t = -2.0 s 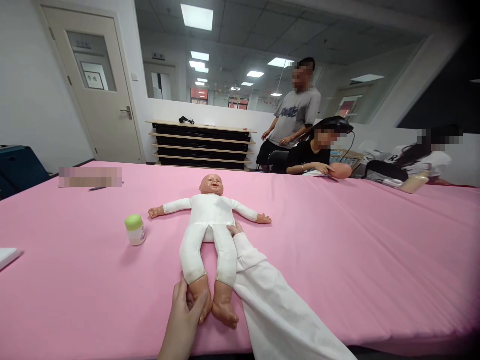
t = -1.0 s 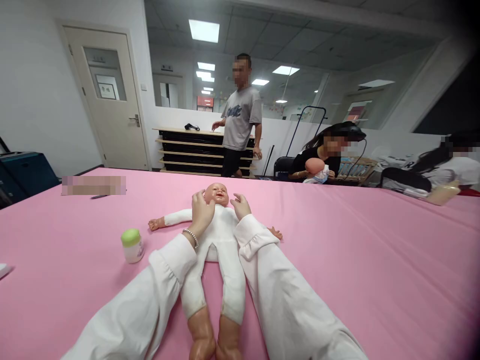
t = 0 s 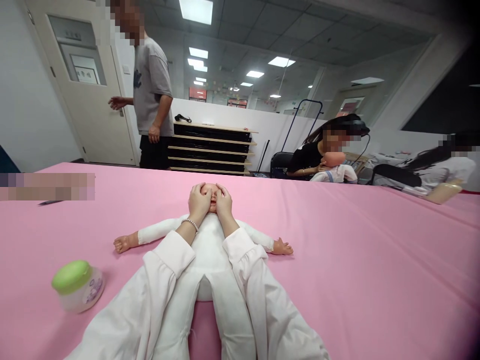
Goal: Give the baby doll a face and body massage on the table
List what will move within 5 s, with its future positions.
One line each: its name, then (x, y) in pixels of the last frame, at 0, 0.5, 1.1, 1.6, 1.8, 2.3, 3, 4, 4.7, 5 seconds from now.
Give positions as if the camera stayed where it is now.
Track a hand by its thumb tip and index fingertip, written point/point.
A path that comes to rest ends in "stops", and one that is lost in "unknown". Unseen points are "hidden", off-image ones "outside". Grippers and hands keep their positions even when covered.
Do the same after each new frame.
left hand: (209, 190)/(207, 184) (209, 192)/(207, 184) (206, 191)/(206, 184) (204, 189)/(207, 185) (203, 190)/(207, 185) (207, 189)/(207, 184) (208, 190)/(207, 185) (203, 190)/(206, 185) (203, 190)/(202, 182) (212, 206)/(204, 190)

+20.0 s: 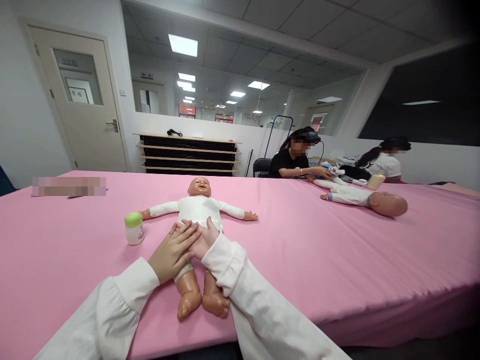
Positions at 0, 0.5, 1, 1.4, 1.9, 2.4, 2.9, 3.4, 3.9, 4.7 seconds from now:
left hand: (192, 251)/(201, 231) (197, 255)/(206, 233) (196, 255)/(205, 234) (197, 255)/(206, 234) (192, 229)/(195, 211) (199, 218)/(203, 209) (192, 217)/(190, 208) (194, 221)/(201, 212) (189, 217)/(189, 208) (193, 221)/(200, 213)
right hand: (207, 217)/(181, 217) (207, 214)/(183, 216) (207, 213)/(184, 217) (208, 213)/(183, 218) (208, 212)/(206, 199) (199, 224)/(192, 216) (202, 221)/(209, 210) (202, 223)/(194, 217) (203, 221)/(208, 210) (202, 221)/(196, 214)

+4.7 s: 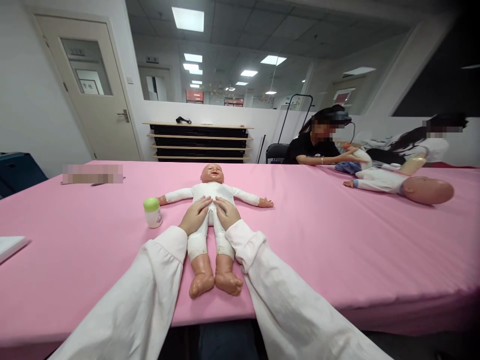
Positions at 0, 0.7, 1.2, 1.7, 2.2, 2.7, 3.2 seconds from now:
left hand: (207, 208)/(214, 200) (210, 208)/(215, 199) (209, 206)/(214, 195) (202, 202)/(200, 191) (210, 207)/(213, 198) (208, 208)/(215, 204) (199, 206)/(204, 203)
right hand: (217, 208)/(210, 201) (216, 207)/(209, 202) (216, 206)/(210, 198) (217, 208)/(219, 193) (217, 208)/(210, 199) (216, 207)/(209, 205) (219, 205)/(217, 204)

